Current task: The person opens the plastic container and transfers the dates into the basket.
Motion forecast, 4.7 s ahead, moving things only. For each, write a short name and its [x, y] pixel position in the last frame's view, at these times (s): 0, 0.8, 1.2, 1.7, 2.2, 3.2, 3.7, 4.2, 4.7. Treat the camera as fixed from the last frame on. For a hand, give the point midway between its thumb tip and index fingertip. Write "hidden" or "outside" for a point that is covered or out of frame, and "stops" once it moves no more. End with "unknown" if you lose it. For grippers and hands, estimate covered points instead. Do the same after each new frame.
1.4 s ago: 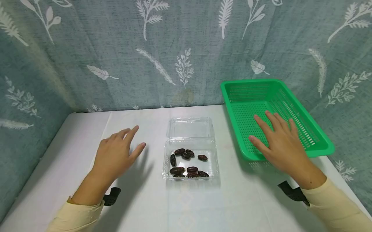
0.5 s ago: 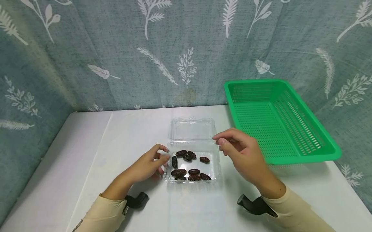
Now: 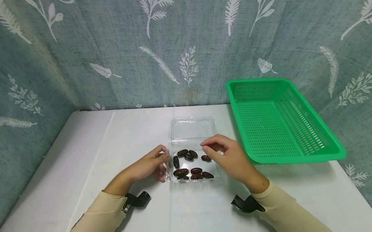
dark brown date: [196, 171] [196, 171] [196, 171] [193, 170] [193, 170] [193, 167] [193, 155] [217, 147] [245, 130]
right hand: [198, 148] [186, 158] [185, 164] [189, 169] [190, 171] [190, 169] [188, 157] [213, 148] [240, 132]

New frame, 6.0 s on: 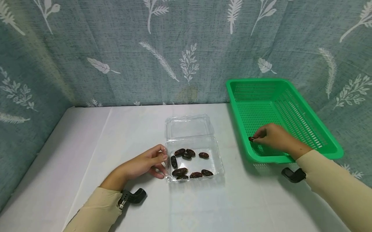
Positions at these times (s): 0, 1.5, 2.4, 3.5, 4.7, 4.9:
right hand: [247, 141] [247, 128] [209, 141] [179, 161] [176, 171] [175, 171]

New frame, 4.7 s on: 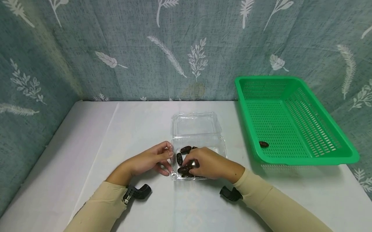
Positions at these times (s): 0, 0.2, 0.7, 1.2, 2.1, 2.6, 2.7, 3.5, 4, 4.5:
long dark brown date: [185, 169] [185, 169] [185, 168] [191, 163] [228, 152] [256, 134] [261, 133] [271, 127] [269, 134] [269, 137]
right hand: [182, 168] [181, 169] [181, 168] [186, 163] [225, 154] [254, 138] [258, 136] [266, 129] [263, 135] [264, 138]

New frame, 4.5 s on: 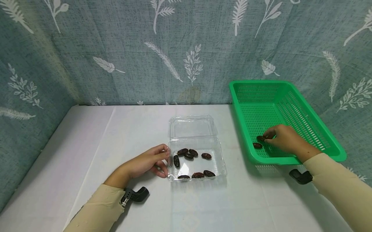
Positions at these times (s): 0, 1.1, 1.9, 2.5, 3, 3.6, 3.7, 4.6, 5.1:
right hand: [258, 139] [253, 128] [218, 147] [202, 149] [202, 150] [201, 156] [201, 157] [202, 159] [205, 153]

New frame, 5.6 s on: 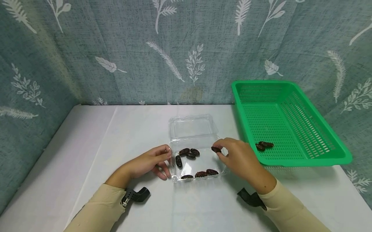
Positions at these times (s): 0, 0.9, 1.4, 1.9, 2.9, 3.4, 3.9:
small dark brown date: [216, 150] [261, 135] [272, 134] [269, 137] [268, 141] stops
right hand: [210, 150] [255, 135] [265, 134] [262, 137] [264, 131] [249, 131] [214, 145]

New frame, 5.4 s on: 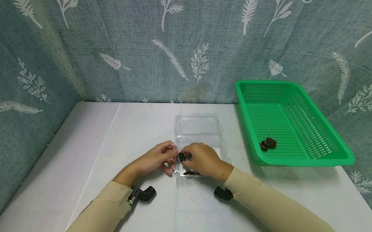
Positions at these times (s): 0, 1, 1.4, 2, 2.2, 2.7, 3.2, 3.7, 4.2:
blackish oblong date: [182, 157] [188, 154] [197, 150] [230, 145] [241, 142] [267, 132] [272, 133] [268, 137] [268, 139]
right hand: [177, 158] [181, 154] [191, 151] [225, 146] [236, 143] [261, 133] [266, 134] [262, 136] [265, 132]

